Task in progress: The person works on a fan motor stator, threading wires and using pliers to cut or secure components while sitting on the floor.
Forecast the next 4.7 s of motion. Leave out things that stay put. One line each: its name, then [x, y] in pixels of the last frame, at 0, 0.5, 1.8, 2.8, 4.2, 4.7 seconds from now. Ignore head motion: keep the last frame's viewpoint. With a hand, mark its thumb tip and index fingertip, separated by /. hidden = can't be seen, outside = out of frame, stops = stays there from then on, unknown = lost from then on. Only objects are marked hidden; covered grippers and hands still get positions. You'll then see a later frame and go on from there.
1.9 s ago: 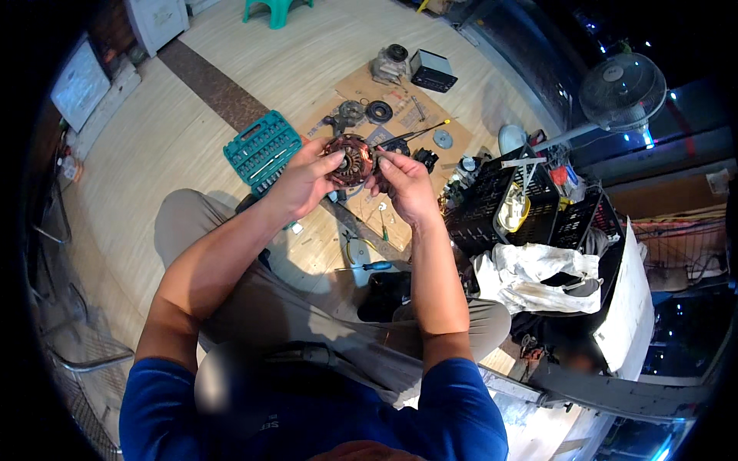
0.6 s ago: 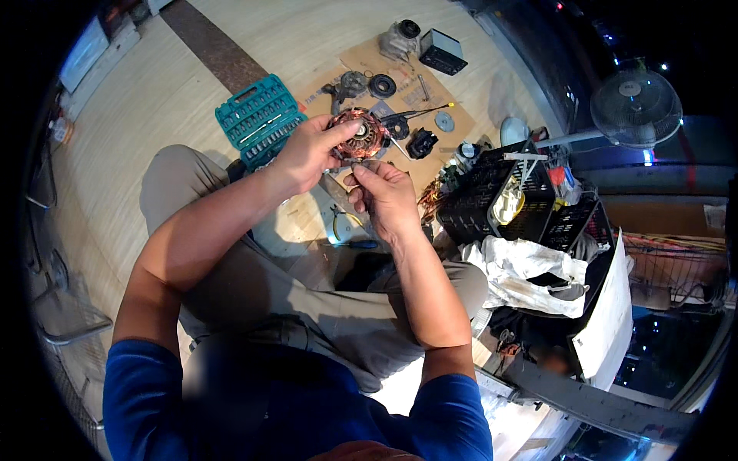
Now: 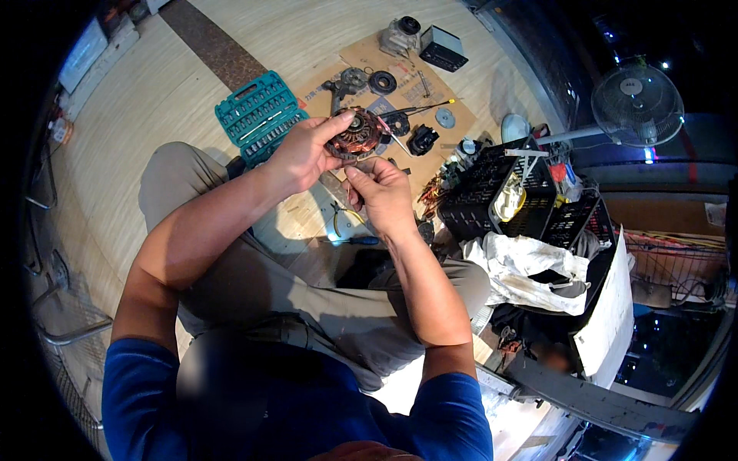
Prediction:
left hand: [347, 112]/[363, 124] [348, 116]/[360, 119] [349, 119]/[370, 122] [354, 125]/[368, 120] stops
right hand: [348, 168]/[348, 171] [347, 171]/[348, 171] [377, 164]/[373, 154] [386, 163]/[371, 158] stops

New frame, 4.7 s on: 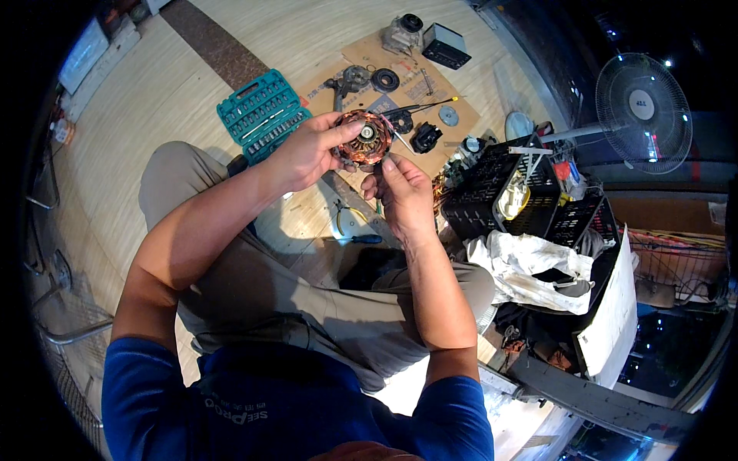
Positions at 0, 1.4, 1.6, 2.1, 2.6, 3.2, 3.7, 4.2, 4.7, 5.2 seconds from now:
left hand: [356, 122]/[368, 124] [363, 140]/[368, 122] [363, 134]/[366, 126] [362, 129]/[365, 133] [362, 130]/[365, 132] [363, 132]/[366, 133] [363, 129]/[365, 137] [355, 118]/[367, 130] [335, 101]/[365, 121] [337, 98]/[367, 120]

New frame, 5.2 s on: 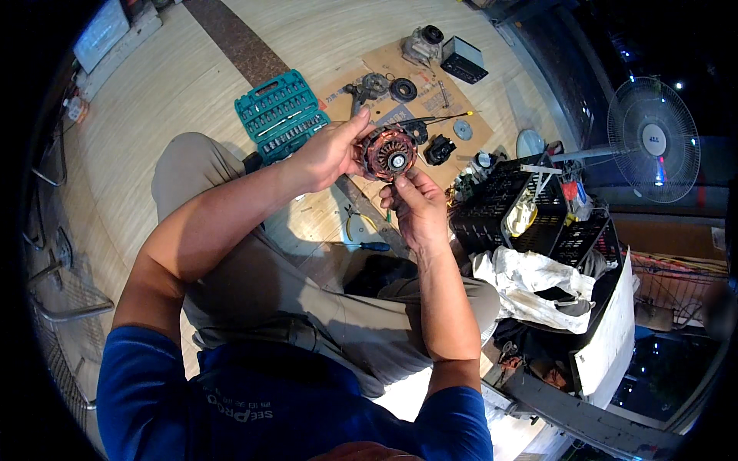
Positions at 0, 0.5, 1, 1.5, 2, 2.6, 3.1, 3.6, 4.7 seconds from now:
left hand: [363, 105]/[389, 129] [363, 107]/[389, 134] [365, 110]/[389, 133] [364, 111]/[387, 130] [368, 112]/[394, 139] [366, 110]/[392, 134] [368, 113]/[391, 134] [379, 136]/[394, 140] [371, 128]/[387, 136]

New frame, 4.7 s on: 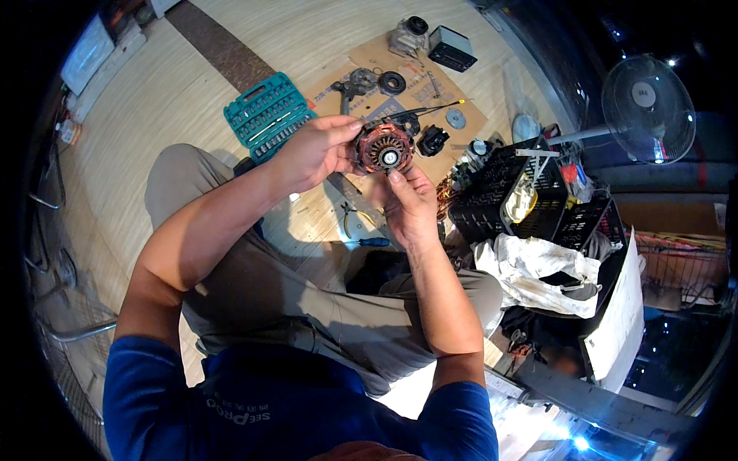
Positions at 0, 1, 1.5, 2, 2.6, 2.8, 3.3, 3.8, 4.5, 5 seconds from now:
round copper-wound motor stator: [385, 151] [375, 145] [376, 144] [379, 145] [378, 145] [377, 147] [365, 143] stops
right hand: [394, 171]/[388, 161] [393, 172]/[387, 161] [408, 167]/[387, 166] [407, 167]/[389, 165] [373, 180]/[382, 154] [372, 181]/[381, 155] [374, 179]/[374, 174] [375, 178]/[373, 181] [374, 180]/[375, 182] [371, 183]/[370, 184]

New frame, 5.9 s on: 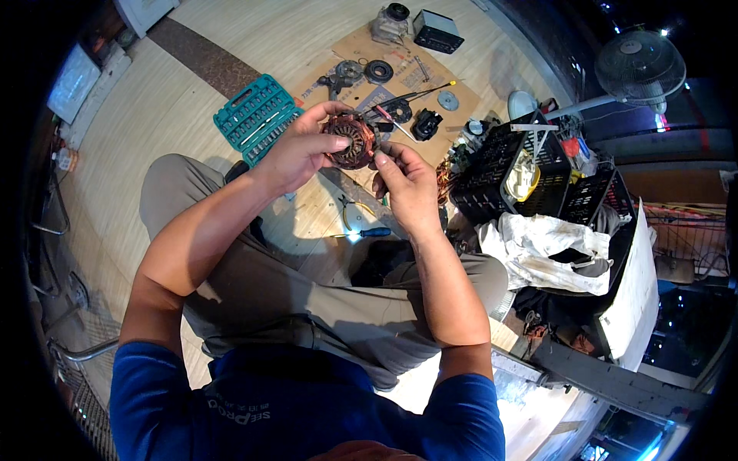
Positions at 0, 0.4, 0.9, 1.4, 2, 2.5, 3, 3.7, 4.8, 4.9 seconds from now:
round copper-wound motor stator: [348, 141] [348, 140] [347, 143] [344, 136] [324, 122] [322, 116] [335, 143] [349, 136] stops
left hand: [344, 139]/[352, 113] [344, 133]/[355, 114] [330, 118]/[362, 135] [324, 116]/[358, 152] [316, 107]/[353, 132] [312, 103]/[356, 123] [318, 107]/[350, 124] [340, 117]/[351, 107] [353, 126]/[356, 106] [354, 127]/[357, 107]
right hand: [377, 155]/[374, 149] [380, 156]/[375, 157] [368, 162]/[358, 156] [352, 158]/[343, 142] [364, 158]/[356, 143] [365, 155]/[355, 142] [360, 160]/[352, 152] [369, 159]/[360, 150] stops

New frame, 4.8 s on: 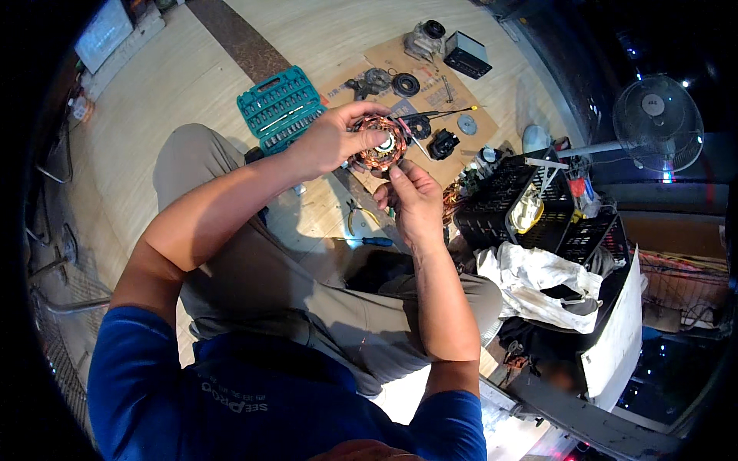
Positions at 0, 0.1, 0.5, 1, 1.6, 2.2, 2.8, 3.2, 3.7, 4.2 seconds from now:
left hand: [385, 134]/[390, 116] [386, 135]/[391, 117] [384, 139]/[388, 118] [391, 144]/[389, 122] [390, 149]/[388, 120] [386, 149]/[394, 120] [386, 152]/[396, 121] [386, 147]/[395, 117] [386, 146]/[394, 120] [385, 131]/[386, 118]
right hand: [394, 168]/[383, 164] [394, 169]/[383, 164] [392, 169]/[380, 165] [387, 171]/[378, 167] [385, 172]/[377, 169] [388, 173]/[388, 164] [392, 169]/[388, 166] [389, 174]/[389, 162] [389, 172]/[387, 166] [377, 175]/[377, 166]

